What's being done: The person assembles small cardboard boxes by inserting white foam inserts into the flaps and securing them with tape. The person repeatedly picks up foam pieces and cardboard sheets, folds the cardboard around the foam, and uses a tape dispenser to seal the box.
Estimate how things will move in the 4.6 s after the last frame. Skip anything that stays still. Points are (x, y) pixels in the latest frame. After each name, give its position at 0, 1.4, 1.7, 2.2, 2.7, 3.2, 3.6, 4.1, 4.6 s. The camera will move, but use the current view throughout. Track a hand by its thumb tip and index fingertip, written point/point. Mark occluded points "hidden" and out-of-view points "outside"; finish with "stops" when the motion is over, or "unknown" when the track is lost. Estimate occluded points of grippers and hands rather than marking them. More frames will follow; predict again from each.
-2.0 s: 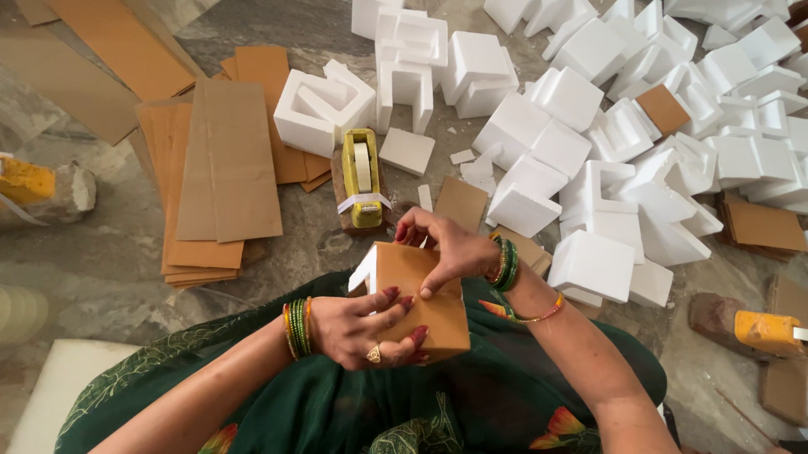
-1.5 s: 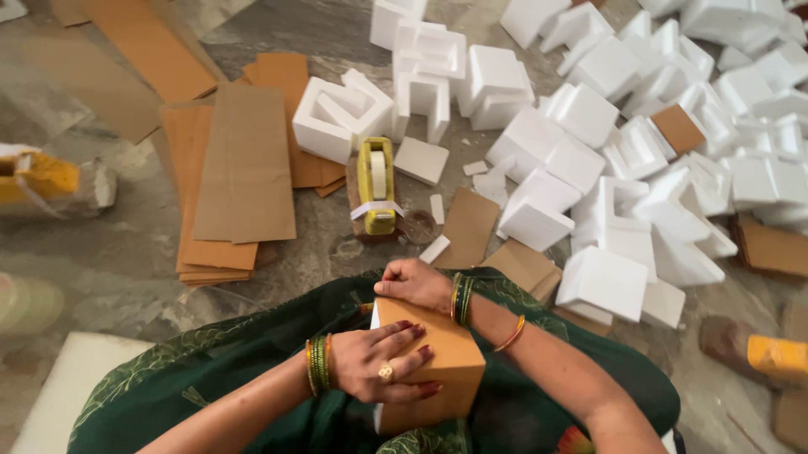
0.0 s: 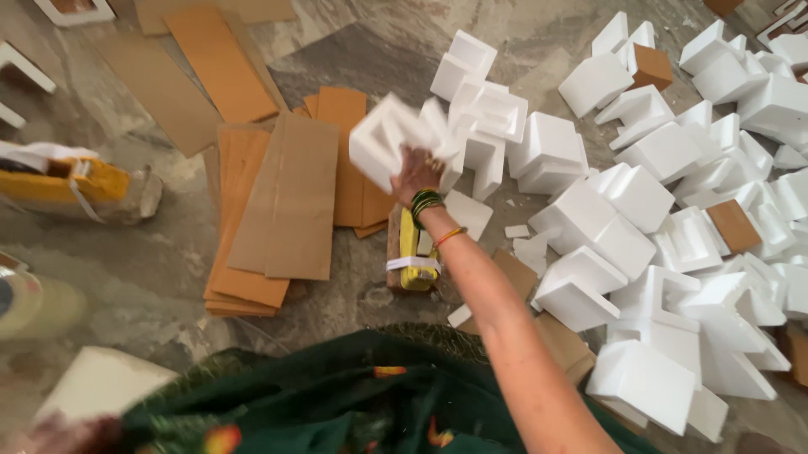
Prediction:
white U-shaped foam insert: (385, 144) (493, 359) (439, 385) (432, 376) (421, 356) (426, 382) (426, 362) (439, 331) (437, 328)
white U-shaped foam insert: (427, 130) (526, 303) (507, 294) (507, 294) (507, 294) (507, 294) (507, 294) (526, 295) (740, 263)
long brown and orange cardboard strip: (303, 198) (405, 370) (448, 288) (428, 302) (411, 293) (411, 308) (421, 387) (429, 358) (430, 360)
long brown cardboard strip: (510, 277) (510, 277) (510, 277) (510, 277) (510, 277) (510, 277) (510, 277) (510, 277) (512, 296)
left hand: (148, 414)/(154, 390) outside (387, 453)/(388, 440) (403, 439)/(414, 418) (412, 381)/(414, 365) (401, 405)/(406, 384) (405, 387)/(409, 365) (417, 353)/(420, 332) (418, 356)/(419, 333)
right hand: (391, 178)/(406, 142) (465, 361)/(475, 342) (441, 408)/(434, 373) (433, 398)/(431, 377) (431, 380)/(421, 360) (431, 317)/(425, 308) (423, 330)/(426, 307) (440, 302)/(458, 278) (498, 313)/(530, 306)

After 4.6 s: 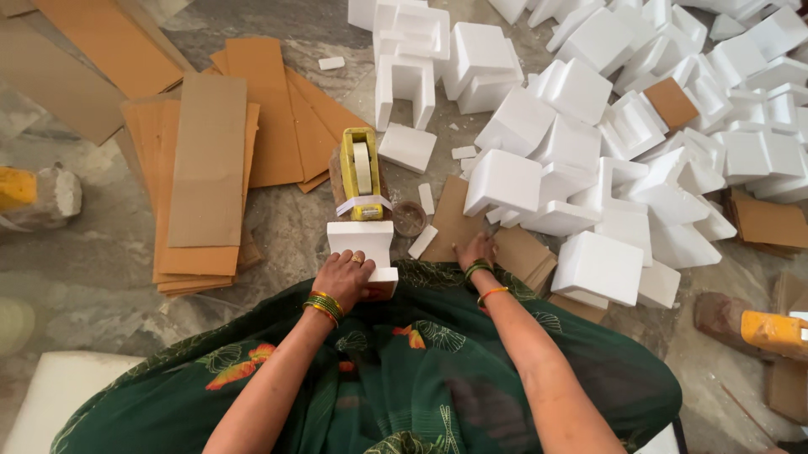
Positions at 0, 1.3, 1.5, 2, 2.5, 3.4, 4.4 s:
white U-shaped foam insert: (362, 250) (364, 247) (365, 247) (365, 245) (365, 245) (340, 236) (369, 294)
long brown and orange cardboard strip: (380, 291) (382, 288) (383, 290) (382, 288) (384, 286) hidden (370, 324)
short brown and orange cardboard strip: (519, 252) (519, 252) (519, 252) (501, 219) (487, 185) (378, 233) (373, 241)
long brown cardboard strip: (456, 219) (502, 166) (454, 208) stops
left hand: (370, 291)/(366, 270) (371, 290)/(373, 268) (370, 290)/(374, 269) (369, 290)/(374, 268) (371, 288)/(375, 266) (367, 272)/(369, 259) (359, 252)/(355, 253)
right hand: (454, 244)/(482, 231) (540, 174)/(541, 162) (528, 229)/(533, 222) (501, 228)/(508, 224) (501, 197)/(515, 205) (391, 251)/(401, 238) (387, 240)/(391, 249)

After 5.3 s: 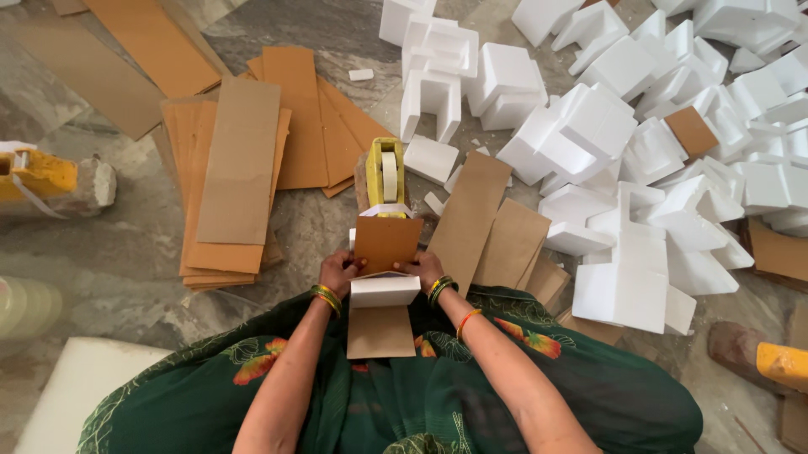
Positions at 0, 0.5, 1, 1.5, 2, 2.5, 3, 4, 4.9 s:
white U-shaped foam insert: (384, 289) (385, 283) (385, 287) (383, 283) (382, 286) (382, 288) (382, 287) (379, 304) (378, 313)
long brown and orange cardboard strip: (380, 332) (383, 331) (383, 336) (381, 332) (382, 332) (378, 334) (375, 337) (370, 363) (369, 363)
short brown and orange cardboard strip: (386, 248) (383, 253) (383, 258) (380, 254) (383, 255) (385, 257) (381, 260) (382, 274) (389, 281)
left hand: (361, 262)/(357, 262) (362, 267)/(351, 268) (371, 268)/(344, 237) (368, 260)/(353, 236) (364, 262)/(355, 237) (363, 262)/(364, 242) (353, 243)/(363, 245) (365, 261)/(370, 243) (387, 261)/(392, 248)
right hand: (395, 263)/(396, 264) (391, 257)/(400, 259) (405, 255)/(411, 245) (402, 253)/(414, 258) (389, 291)/(385, 283) (389, 299)/(386, 285) (409, 256)/(419, 241) (394, 265)/(406, 248) (389, 206)/(392, 208)

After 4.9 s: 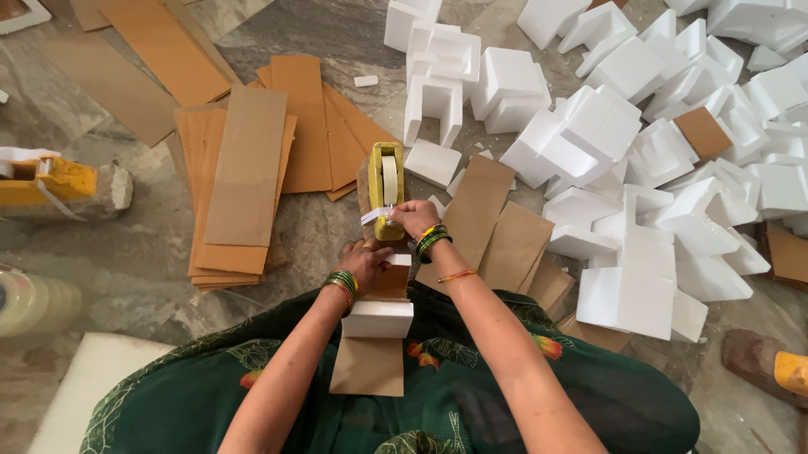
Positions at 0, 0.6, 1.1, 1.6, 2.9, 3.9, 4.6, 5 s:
white U-shaped foam insert: (377, 315) (379, 314) (381, 315) (387, 315) (400, 316) (408, 320) (410, 316) (412, 325)
long brown and orange cardboard strip: (369, 364) (371, 364) (368, 368) (376, 366) (393, 371) (404, 371) (406, 369) (405, 378)
short brown and orange cardboard strip: (386, 284) (392, 280) (393, 283) (400, 282) (399, 284) (391, 285) (401, 284) (409, 292)
left hand: (386, 265)/(392, 252) (385, 266)/(389, 248) (389, 277)/(378, 256) (391, 275)/(383, 248) (371, 267)/(378, 254) (379, 268)/(384, 256) (387, 281)/(379, 255) (389, 280)/(381, 255)
right hand: (389, 211)/(393, 213) (401, 290)/(399, 284) (418, 259)/(419, 264) (397, 261)/(403, 265) (435, 272)/(426, 261) (401, 297)/(403, 295) (392, 239)/(398, 244) (397, 268)/(408, 263)

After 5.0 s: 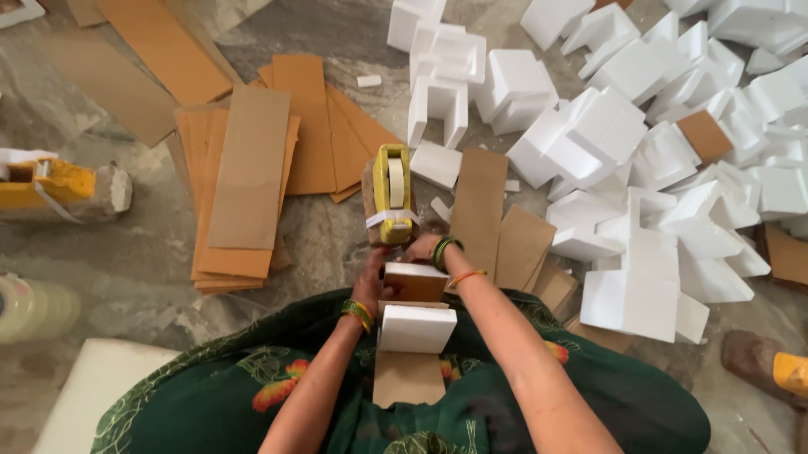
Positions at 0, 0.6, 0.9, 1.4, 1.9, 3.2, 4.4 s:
white U-shaped foam insert: (417, 323) (412, 323) (425, 274) (422, 284) (430, 277) (410, 295) (392, 295)
long brown and orange cardboard strip: (409, 376) (393, 370) (380, 317) (390, 316) (423, 325) (415, 245) (390, 332)
short brown and orange cardboard strip: (413, 290) (415, 292) (441, 255) (410, 275) (430, 275) (410, 301) (391, 285)
left hand: (394, 278)/(387, 253) (398, 300)/(395, 278) (367, 256)/(396, 264) (395, 268)/(379, 239) (383, 256)/(348, 184) (386, 276)/(391, 260) (374, 259)/(376, 258)
right hand: (400, 265)/(411, 261) (406, 297)/(409, 276) (442, 254)/(454, 237) (451, 257)/(459, 256) (442, 273)/(442, 253) (423, 280)/(429, 255) (406, 266)/(407, 257)

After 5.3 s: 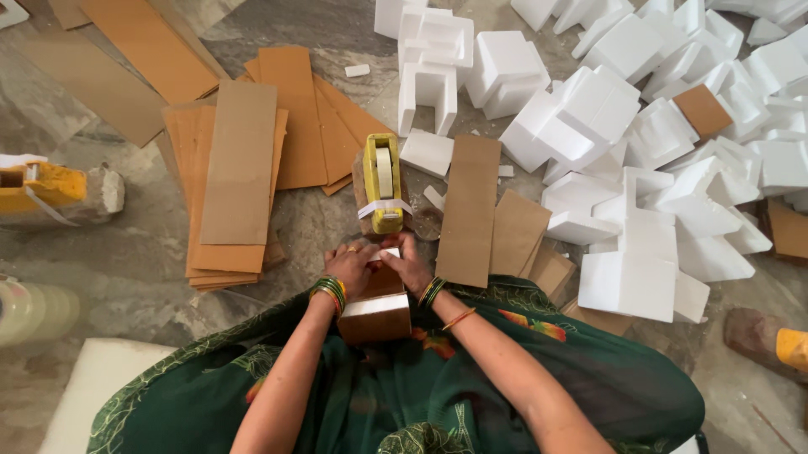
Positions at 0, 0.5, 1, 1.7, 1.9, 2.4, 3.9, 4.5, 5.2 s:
white U-shaped foam insert: (377, 293) (381, 293) (387, 291) (389, 295) (390, 296) (395, 293) (410, 294) (400, 293) (409, 295)
long brown and orange cardboard strip: (375, 327) (378, 326) (382, 324) (386, 327) (383, 329) (389, 327) (408, 328) (401, 326) (409, 329)
short brown and orange cardboard strip: (383, 281) (389, 279) (393, 275) (394, 281) (394, 282) (400, 278) (399, 278) (384, 276) (405, 283)
left hand: (370, 270)/(378, 249) (382, 268)/(383, 253) (390, 271)/(384, 251) (389, 277)/(379, 250) (391, 278)/(381, 248) (391, 276)/(384, 247) (378, 269)/(375, 251) (378, 281)/(377, 256) (384, 287)/(379, 251)
right hand: (388, 246)/(391, 239) (391, 220)/(392, 217) (397, 286)/(398, 283) (389, 246)/(390, 251) (407, 281)/(406, 279) (411, 283)/(400, 257) (396, 294)/(399, 293) (394, 269)/(398, 272) (398, 256)/(399, 257)

